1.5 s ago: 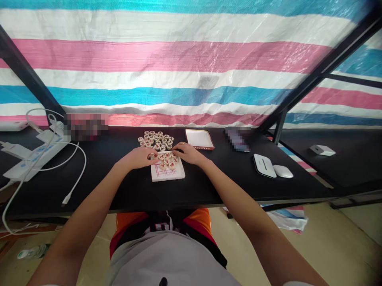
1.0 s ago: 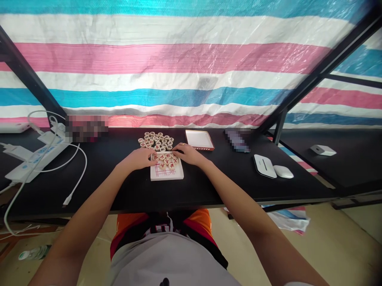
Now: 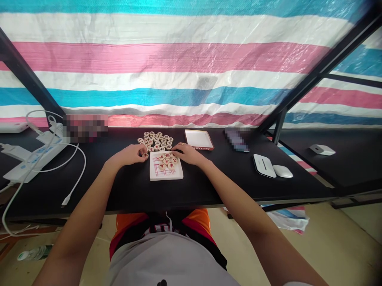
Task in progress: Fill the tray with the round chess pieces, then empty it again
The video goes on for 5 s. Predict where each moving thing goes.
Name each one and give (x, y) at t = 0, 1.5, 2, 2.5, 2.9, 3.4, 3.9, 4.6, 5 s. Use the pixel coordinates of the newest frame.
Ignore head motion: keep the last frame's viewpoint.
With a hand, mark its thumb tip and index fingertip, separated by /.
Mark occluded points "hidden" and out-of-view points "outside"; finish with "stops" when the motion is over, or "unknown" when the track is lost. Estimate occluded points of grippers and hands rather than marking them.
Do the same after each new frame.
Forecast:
round wooden chess piece: (161, 157) (160, 158) (159, 157) (146, 147) (140, 156) (149, 152) (151, 150) hidden hidden
left hand: (147, 159)/(145, 156) (163, 159)/(164, 163) (160, 162)/(163, 156) (153, 153)/(151, 149) (141, 160)/(141, 158) (150, 157)/(148, 155) (151, 151)/(156, 151) (148, 153)/(146, 157) (150, 153)/(148, 158)

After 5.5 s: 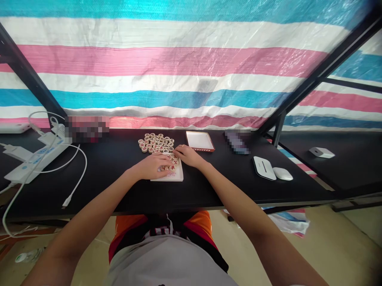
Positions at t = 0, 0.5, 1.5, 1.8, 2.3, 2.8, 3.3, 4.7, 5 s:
round wooden chess piece: (163, 168) (163, 166) (157, 156) (148, 152) (144, 153) (146, 151) (147, 151) hidden hidden
left hand: (170, 171)/(174, 168) (169, 168)/(172, 164) (161, 160)/(162, 157) (153, 155)/(154, 153) (145, 157)/(146, 155) (147, 154)/(147, 156) (147, 153)/(148, 154) (167, 163)/(171, 162) (166, 163)/(169, 163)

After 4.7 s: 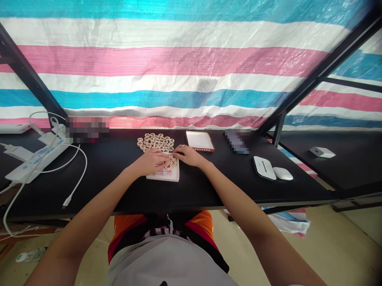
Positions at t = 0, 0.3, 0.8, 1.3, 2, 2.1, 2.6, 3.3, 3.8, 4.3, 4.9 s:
round wooden chess piece: (165, 163) (165, 163) (162, 162) (157, 159) (139, 153) (139, 152) (142, 151) (144, 152) (146, 152) hidden hidden
left hand: (167, 163)/(171, 162) (166, 163)/(169, 162) (163, 165)/(165, 161) (160, 163)/(161, 161) (141, 156)/(141, 156) (141, 157)/(140, 157) (144, 155)/(143, 155) (147, 156)/(146, 156) (147, 152)/(146, 153) (164, 162)/(166, 162) (166, 165)/(165, 165)

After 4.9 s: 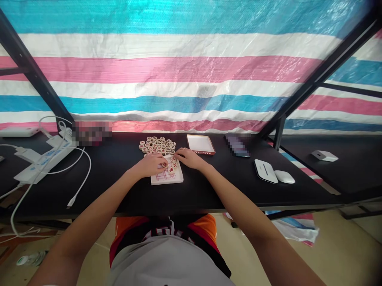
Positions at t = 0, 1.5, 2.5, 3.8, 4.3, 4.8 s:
round wooden chess piece: (164, 164) (149, 153) hidden hidden hidden hidden
round wooden chess piece: (171, 169) (171, 169) (171, 169) (151, 155) (146, 159) (146, 158)
left hand: (167, 168)/(166, 168) (154, 155)/(154, 155) (159, 155)/(159, 157) (155, 157)/(157, 153) (149, 164)/(149, 162) (150, 162)/(148, 160)

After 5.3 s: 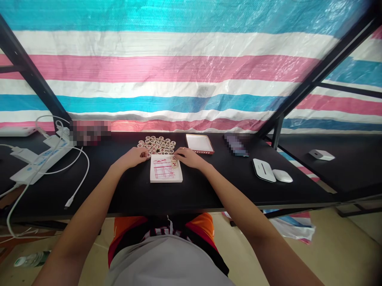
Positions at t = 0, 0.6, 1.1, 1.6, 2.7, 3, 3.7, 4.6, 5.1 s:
round wooden chess piece: (174, 164) (174, 164) (174, 164) (174, 164) (166, 168) (162, 160) (143, 158) (137, 152) hidden
left hand: (149, 158)/(145, 159) (151, 156)/(149, 158) (153, 158)/(153, 159) (160, 159)/(161, 159) (168, 171)/(168, 172) (164, 165)/(165, 163) (145, 162)/(142, 160) (140, 155)/(139, 155) (163, 161)/(164, 159)

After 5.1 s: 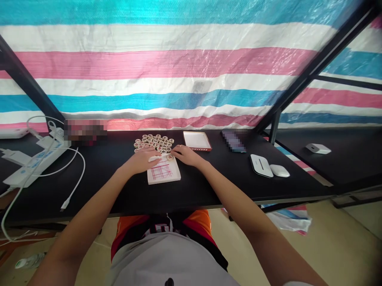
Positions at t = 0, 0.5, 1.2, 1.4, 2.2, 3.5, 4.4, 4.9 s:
round wooden chess piece: (170, 157) (169, 158) hidden hidden hidden (168, 160) (149, 155) (128, 149)
left hand: (160, 159)/(161, 158) (168, 168)/(171, 160) (166, 166)/(169, 163) (167, 166)/(168, 166) (167, 168)/(173, 164) (166, 166)/(171, 167) (156, 159)/(158, 151) (132, 151)/(130, 150)

